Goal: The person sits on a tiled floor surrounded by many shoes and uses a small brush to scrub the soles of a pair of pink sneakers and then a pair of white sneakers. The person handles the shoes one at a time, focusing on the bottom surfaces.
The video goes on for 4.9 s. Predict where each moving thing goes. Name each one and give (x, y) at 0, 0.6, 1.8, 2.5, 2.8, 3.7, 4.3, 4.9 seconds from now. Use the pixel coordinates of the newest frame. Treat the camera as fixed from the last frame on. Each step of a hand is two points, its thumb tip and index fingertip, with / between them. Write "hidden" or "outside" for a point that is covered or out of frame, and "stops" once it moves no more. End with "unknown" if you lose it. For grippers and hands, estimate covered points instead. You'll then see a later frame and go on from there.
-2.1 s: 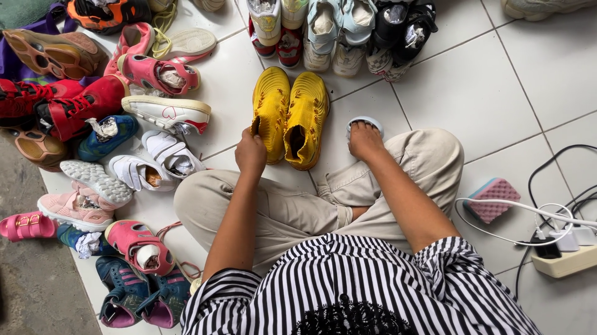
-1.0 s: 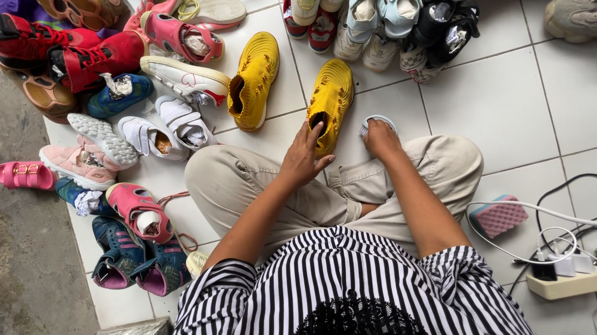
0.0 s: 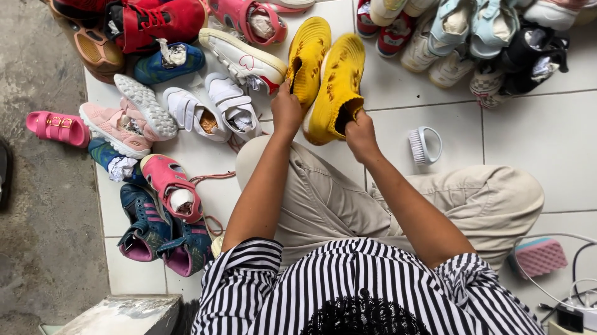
yellow knit sneaker: (307, 61) (278, 24) outside stops
yellow knit sneaker: (336, 89) (331, 7) (326, 6) stops
white velcro sneaker with brown stuffing: (195, 114) (195, 114) (198, 110) (207, 113) (232, 78) (341, 107) (342, 86) (342, 86)
white velcro sneaker with white stuffing: (232, 107) (232, 107) (230, 101) (268, 103) (337, 114) (403, 128) (385, 124) (383, 130)
small pale blue scrub brush: (424, 146) (424, 146) (424, 146) (424, 146) (424, 146) (424, 146) (418, 119) (412, 128)
left hand: (290, 95)/(287, 78) (275, 62)/(267, 35) (225, 136)/(205, 124) (222, 130)/(211, 128) (242, 118)/(229, 116) (365, 159)/(377, 133) (360, 126)/(356, 131) (363, 121)/(352, 125)
right hand: (352, 126)/(344, 101) (359, 2)/outside (259, 126)/(252, 116) (294, 119)/(296, 110) (358, 139)/(365, 134) (375, 146)/(382, 136) (414, 127)/(419, 118) (387, 134)/(397, 123)

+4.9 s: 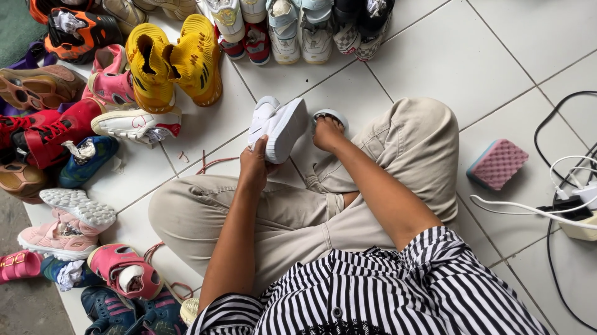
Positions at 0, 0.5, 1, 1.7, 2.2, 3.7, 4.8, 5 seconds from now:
white velcro sneaker with white stuffing: (284, 131) (279, 133) (284, 119) (281, 109) (282, 112) (279, 119) (284, 111) (280, 114)
small pale blue scrub brush: (330, 118) (329, 120) (326, 119) (317, 70) (318, 80) (302, 91) (315, 82) (299, 94)
left hand: (266, 133)/(266, 142) (249, 133)/(259, 149) (267, 113)/(271, 128) (258, 94)/(258, 110) (266, 110)/(262, 113) (264, 120)/(265, 125) (267, 114)/(265, 115) (264, 115)/(265, 119)
right hand: (314, 135)/(320, 121) (320, 134)/(319, 125) (317, 128)/(318, 125) (312, 81)/(309, 46) (305, 81)/(306, 88) (285, 98)/(284, 105) (303, 91)/(302, 96) (281, 99)/(278, 102)

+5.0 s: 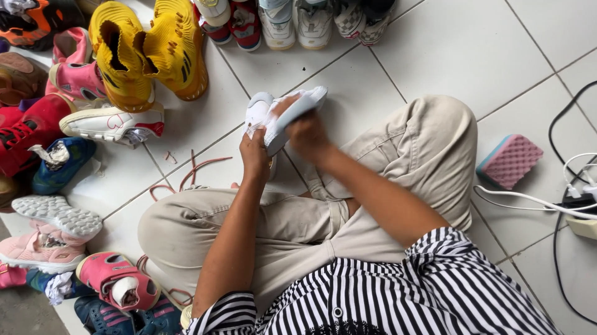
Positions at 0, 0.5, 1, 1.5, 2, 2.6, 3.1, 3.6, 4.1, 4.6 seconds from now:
white velcro sneaker with white stuffing: (279, 124) (287, 121) (292, 115) (293, 116) (284, 120) (295, 115) (305, 106) (302, 110) (284, 120) (278, 116)
small pale blue scrub brush: (300, 106) (316, 86) (336, 75) (334, 78) (316, 92) (345, 78) (364, 76) (337, 89) (302, 110) (277, 126)
left hand: (262, 126)/(262, 129) (267, 125)/(266, 126) (269, 125)/(266, 124) (265, 126)/(263, 126) (260, 123)/(262, 126) (285, 122)/(267, 118) (283, 134)/(277, 117) (281, 127)/(277, 102) (293, 136)/(276, 114) (265, 151)/(252, 128)
right hand: (281, 113)/(277, 115) (303, 91)/(298, 88) (324, 84)/(322, 84) (321, 83)/(316, 80) (307, 100)/(302, 101) (335, 86)/(337, 84) (358, 58)/(348, 51) (312, 109)/(316, 85) (280, 131)/(288, 90) (259, 138)/(255, 117)

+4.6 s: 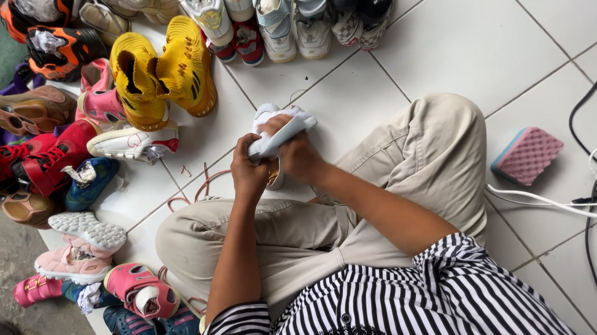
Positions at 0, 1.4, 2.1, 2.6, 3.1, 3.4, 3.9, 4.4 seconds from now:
white velcro sneaker with white stuffing: (283, 126) (288, 125) (279, 127) (277, 128) (279, 126) (281, 126) (297, 124) (289, 130)
small pale blue scrub brush: (281, 136) (272, 148) (323, 97) (298, 121) (333, 86) (298, 126) (279, 154) (334, 96)
left hand: (272, 160)/(258, 139) (267, 157)/(254, 137) (274, 152)/(257, 135) (282, 143)/(263, 129) (245, 130)/(244, 134) (251, 128)/(257, 140) (252, 140)/(261, 143) (240, 133)/(266, 133)
right hand: (264, 148)/(258, 129) (252, 153)/(244, 147) (319, 111)/(318, 107) (277, 131)/(275, 116) (324, 100)/(322, 78) (278, 137)/(265, 126) (260, 161)/(254, 158) (327, 111)/(328, 89)

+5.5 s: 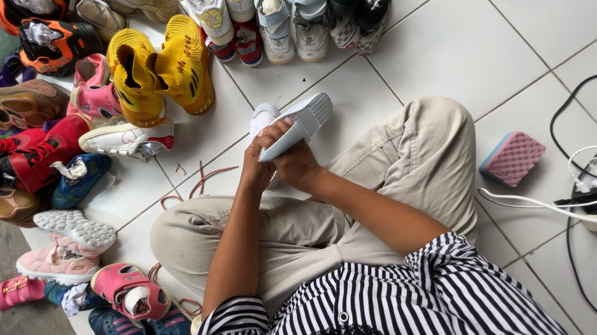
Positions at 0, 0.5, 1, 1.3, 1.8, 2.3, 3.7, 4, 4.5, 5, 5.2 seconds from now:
white velcro sneaker with white stuffing: (300, 121) (298, 118) (293, 125) (285, 121) (286, 116) (286, 108) (295, 140) (290, 142) (286, 141) (286, 141) (297, 137)
small pale blue scrub brush: (284, 142) (280, 154) (295, 151) (319, 113) (291, 155) (299, 151) (326, 107) (316, 111) (313, 110) (310, 113) (338, 103)
left hand: (267, 140)/(274, 154) (247, 132)/(263, 145) (245, 134)/(264, 138) (240, 132)/(265, 137) (239, 133)/(260, 136) (243, 133)/(262, 137) (276, 132)/(273, 143) (270, 133)/(271, 146) (269, 133)/(273, 145) (268, 132)/(273, 146) (271, 133)/(266, 142)
right hand: (265, 149)/(263, 140) (259, 172)/(261, 161) (280, 161)/(281, 162) (303, 120)/(303, 121) (317, 101)/(311, 106) (274, 147)/(278, 151) (316, 110)/(312, 111) (298, 117)/(300, 121) (297, 116)/(299, 121) (307, 122)/(295, 121) (332, 117)/(329, 115)

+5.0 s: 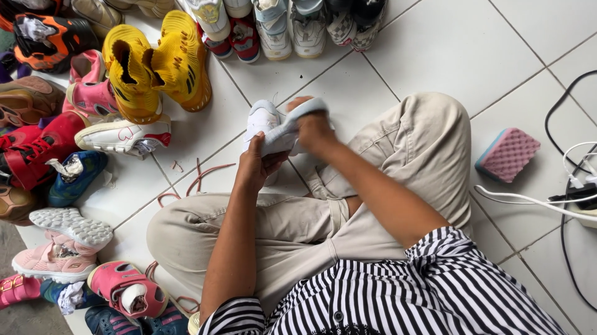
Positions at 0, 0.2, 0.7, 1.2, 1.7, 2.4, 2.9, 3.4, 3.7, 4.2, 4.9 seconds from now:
white velcro sneaker with white stuffing: (281, 139) (292, 135) (286, 130) (285, 126) (291, 121) (285, 126) (290, 123) (280, 120) (297, 109) (297, 135) (283, 146)
small pale blue scrub brush: (305, 111) (334, 100) (340, 102) (301, 122) (283, 145) (330, 97) (336, 98) (326, 99) (331, 110) (321, 122) (311, 127)
left hand: (263, 130)/(268, 144) (266, 130)/(261, 140) (271, 145)/(255, 127) (271, 167)/(270, 133) (271, 153)/(270, 137) (267, 168)/(267, 139) (268, 167)/(267, 138) (256, 164)/(244, 140) (272, 162)/(259, 143) (307, 141)/(282, 131) (275, 133)/(269, 130)
right hand: (302, 120)/(290, 119) (327, 115)/(324, 113) (332, 118)/(330, 113) (293, 133)/(278, 123) (271, 154)/(255, 140) (321, 110)/(316, 102) (331, 108)/(327, 104) (324, 112)/(313, 93) (320, 124)/(311, 93) (327, 141)/(305, 111) (307, 143)/(301, 135)

